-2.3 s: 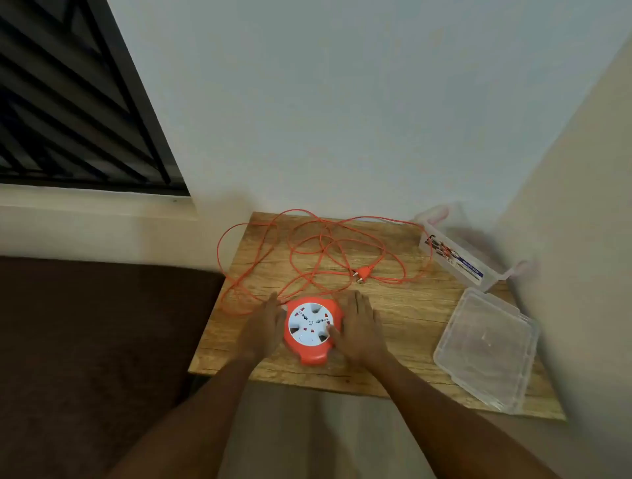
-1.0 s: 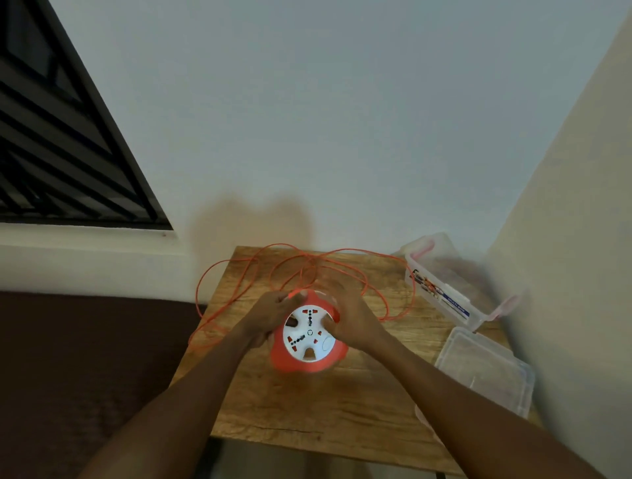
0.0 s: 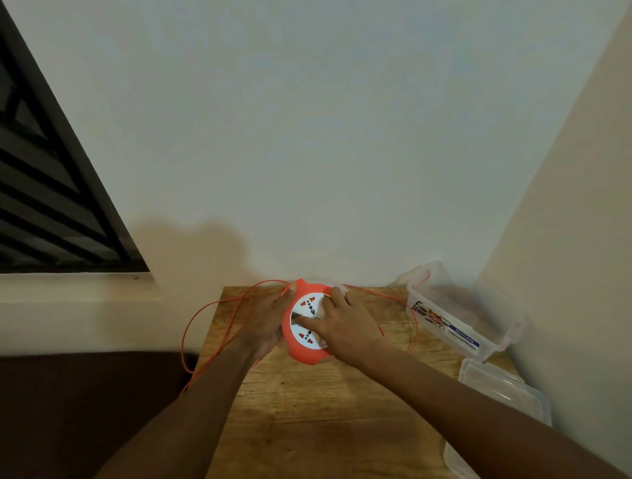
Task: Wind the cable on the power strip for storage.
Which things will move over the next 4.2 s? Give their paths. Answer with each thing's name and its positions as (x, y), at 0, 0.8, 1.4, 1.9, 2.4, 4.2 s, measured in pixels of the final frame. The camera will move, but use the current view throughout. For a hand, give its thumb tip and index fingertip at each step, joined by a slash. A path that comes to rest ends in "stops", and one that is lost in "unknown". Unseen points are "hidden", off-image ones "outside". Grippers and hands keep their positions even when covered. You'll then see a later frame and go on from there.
orange and white power strip reel with cable: (314, 321) (328, 312) (320, 310) (317, 320) (322, 313) (318, 327)
left hand: (295, 289)/(306, 293) (308, 284)/(307, 312) (300, 274)/(308, 279) (307, 270)/(314, 279) (302, 272)/(309, 277) (307, 294)/(309, 304)
right hand: (324, 343)/(298, 310) (333, 329)/(312, 295) (336, 329)/(315, 310) unknown

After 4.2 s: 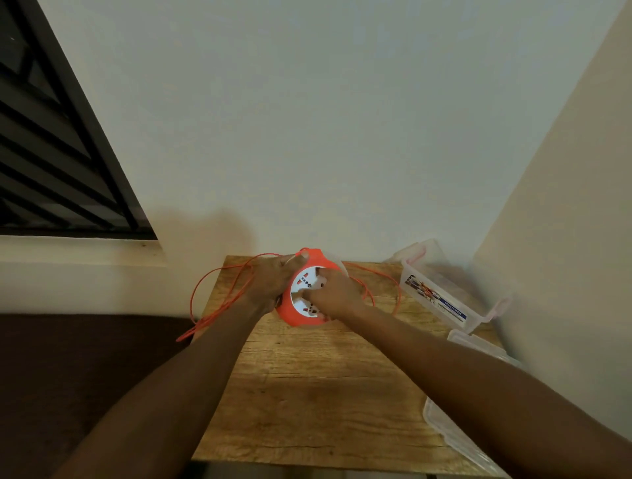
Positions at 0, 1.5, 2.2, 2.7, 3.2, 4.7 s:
orange and white power strip reel with cable: (312, 288) (316, 273) (308, 276) (314, 283) (316, 294) (309, 330)
left hand: (303, 259)/(306, 271) (296, 239)/(304, 250) (298, 239)/(299, 249) (303, 246)/(310, 256) (303, 257)/(309, 266) (297, 286)/(308, 303)
right hand: (302, 291)/(312, 276) (302, 285)/(302, 246) (330, 291)/(302, 283) (311, 294)/(291, 266) (328, 257)/(322, 228) (328, 256)/(327, 250)

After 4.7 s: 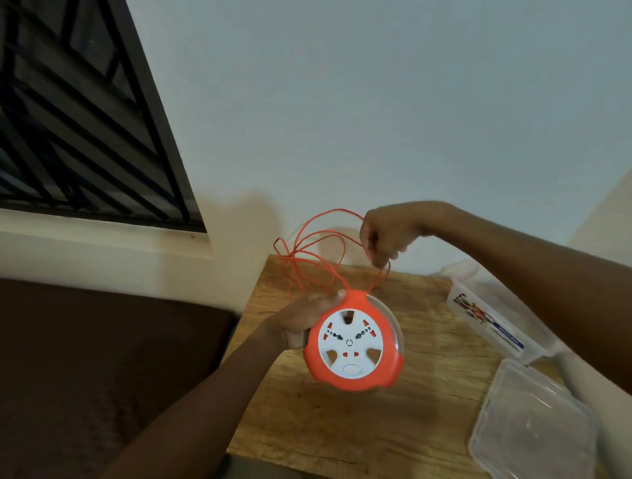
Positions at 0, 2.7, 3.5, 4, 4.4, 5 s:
orange and white power strip reel with cable: (353, 342) (356, 308) (362, 281) (362, 283) (367, 272) (369, 281)
left hand: (344, 295)/(352, 313) (349, 265)/(355, 276) (338, 246)/(348, 256) (341, 247)/(352, 256) (341, 240)/(352, 252) (354, 244)/(360, 258)
right hand: (381, 269)/(379, 262) (369, 312)/(336, 307) (377, 300)/(356, 288) (369, 291)/(336, 279) (353, 275)/(369, 258) (389, 300)/(358, 301)

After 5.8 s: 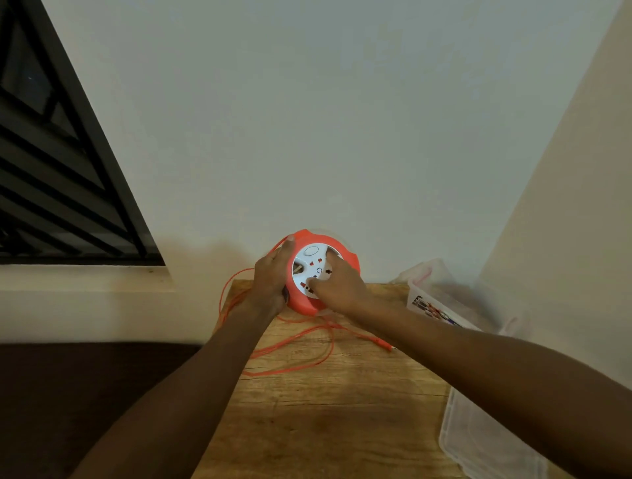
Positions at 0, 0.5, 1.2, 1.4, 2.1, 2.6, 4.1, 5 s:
orange and white power strip reel with cable: (320, 272) (316, 268) (312, 279) (313, 281) (320, 266) (316, 279) (299, 283) (298, 276)
left hand: (295, 242)/(302, 249) (308, 234)/(307, 235) (296, 237)/(305, 254) (294, 236)/(307, 254) (285, 231)/(301, 245) (298, 231)/(310, 253) (279, 242)/(290, 254) (279, 231)/(289, 247)
right hand: (312, 282)/(315, 255) (312, 288)/(314, 247) (330, 288)/(292, 276) (323, 295)/(286, 271) (311, 284)/(325, 258) (324, 293)/(298, 294) (293, 294)/(283, 259) (314, 295)/(278, 291)

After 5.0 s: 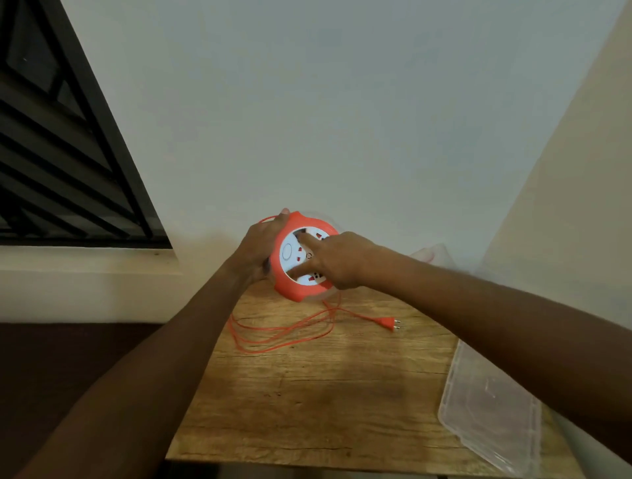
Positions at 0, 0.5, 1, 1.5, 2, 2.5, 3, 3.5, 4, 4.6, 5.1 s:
left hand: (288, 212)/(298, 227) (284, 208)/(298, 220) (275, 214)/(291, 226) (288, 215)/(302, 230) (287, 216)/(301, 232) (286, 211)/(302, 226) (282, 210)/(297, 220) (291, 212)/(304, 224) (298, 217)/(311, 232) (284, 214)/(300, 228) (291, 209)/(305, 225)
right hand: (323, 273)/(287, 269) (310, 267)/(299, 234) (316, 265)/(308, 245) (332, 268)/(310, 272) (328, 268)/(295, 255) (314, 253)/(287, 242) (305, 250)/(312, 229) (331, 263)/(304, 261) (336, 272)/(309, 277) (311, 255)/(316, 228) (335, 262)/(310, 262)

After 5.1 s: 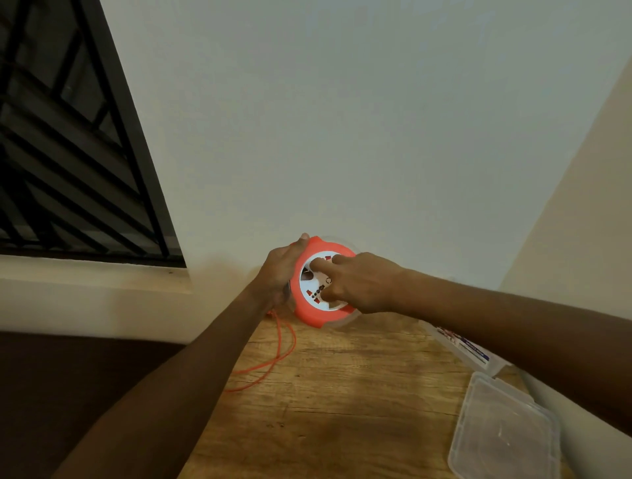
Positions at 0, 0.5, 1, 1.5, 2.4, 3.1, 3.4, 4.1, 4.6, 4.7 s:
orange and white power strip reel with cable: (325, 281) (328, 292) (323, 270) (322, 275) (327, 276) (325, 277) (334, 287) (326, 269) (330, 259) (330, 264)
left hand: (305, 237)/(318, 253) (312, 245)/(323, 265) (291, 234)/(306, 242) (297, 235)/(310, 248) (304, 234)/(318, 247) (305, 235)/(314, 249) (321, 239)/(329, 256) (301, 227)/(315, 237) (301, 221)/(311, 229) (304, 223)/(312, 230)
right hand: (346, 291)/(321, 290) (349, 306)/(320, 304) (310, 267)/(319, 253) (343, 287)/(320, 279) (327, 289)/(311, 253) (339, 292)/(315, 285) (349, 300)/(331, 305) (324, 279)/(308, 253) (330, 269)/(327, 235) (338, 272)/(317, 252)

